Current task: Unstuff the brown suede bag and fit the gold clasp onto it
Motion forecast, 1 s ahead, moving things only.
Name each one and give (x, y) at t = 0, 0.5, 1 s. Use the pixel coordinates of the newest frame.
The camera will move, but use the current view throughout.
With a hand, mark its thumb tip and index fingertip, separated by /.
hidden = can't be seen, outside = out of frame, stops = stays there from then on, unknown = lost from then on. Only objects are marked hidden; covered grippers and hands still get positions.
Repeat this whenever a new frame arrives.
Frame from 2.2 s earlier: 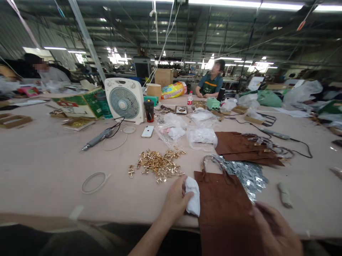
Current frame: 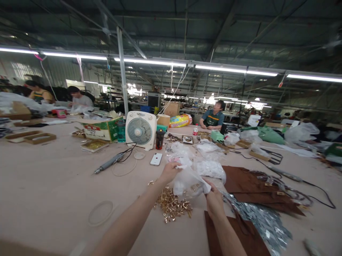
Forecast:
white plastic-wrapped packet: (190, 181) (186, 174) (184, 176)
left hand: (183, 169)/(183, 168) (180, 160)/(181, 159) unknown
right hand: (202, 184)/(202, 179) (206, 177)/(207, 172) (193, 193)/(195, 178)

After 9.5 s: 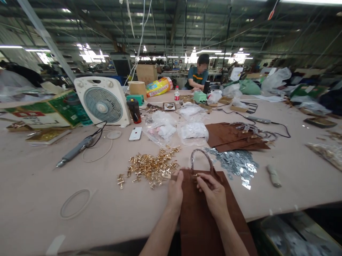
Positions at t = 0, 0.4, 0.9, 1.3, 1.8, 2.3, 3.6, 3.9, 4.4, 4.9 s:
brown suede bag: (206, 213) (207, 213) (207, 212) (205, 206) (203, 204) (206, 203) (222, 224) (223, 224) (218, 223) (221, 225)
small gold stud: (196, 176) (189, 178) (185, 180) hidden hidden hidden hidden (198, 188) stops
small gold stud: hidden hidden hidden hidden hidden hidden (246, 188) (242, 188) (235, 191) (235, 180)
left hand: (183, 171)/(185, 168) (182, 172)/(185, 170) (179, 173)/(183, 171) (181, 177)/(186, 173) (186, 188)/(190, 180) (186, 188)/(190, 186) (231, 180)/(230, 180) (242, 173)/(238, 177) (235, 163)/(237, 176) (230, 170)/(233, 173)
right hand: (198, 179)/(197, 176) (190, 182)/(191, 178) (187, 183)/(187, 179) (187, 185)/(186, 181) (176, 166)/(175, 163) (172, 165)/(170, 166) (250, 186)/(248, 183) (246, 187)/(244, 184) (235, 194)/(234, 193) (237, 184)/(236, 180)

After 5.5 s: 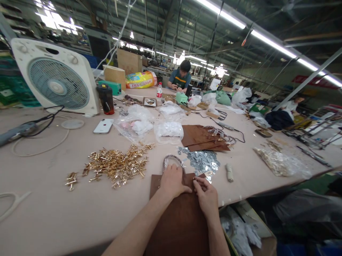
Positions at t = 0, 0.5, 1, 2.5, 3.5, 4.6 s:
brown suede bag: (181, 219) (177, 217) (176, 218) (163, 206) hidden (164, 202)
left hand: (195, 190)/(181, 174) (193, 191)/(180, 171) (192, 191)/(179, 172) (137, 196)/(140, 195) (119, 180)/(127, 173) (156, 164)/(161, 161)
right hand: (194, 181)/(194, 179) (192, 180)/(192, 178) (190, 181)/(190, 179) (181, 180)/(186, 171) unknown

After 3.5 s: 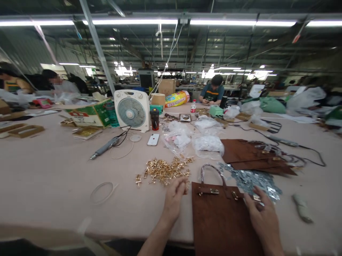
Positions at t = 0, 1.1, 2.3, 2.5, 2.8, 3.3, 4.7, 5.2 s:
gold clasp: hidden (208, 178) (212, 182) (210, 181) (212, 184) (211, 184) hidden (181, 202)
left hand: (184, 183)/(187, 179) (210, 176)/(212, 173) (214, 181)/(216, 177) (213, 181)/(214, 177) (214, 181)/(215, 179) (215, 182)/(216, 179) unknown

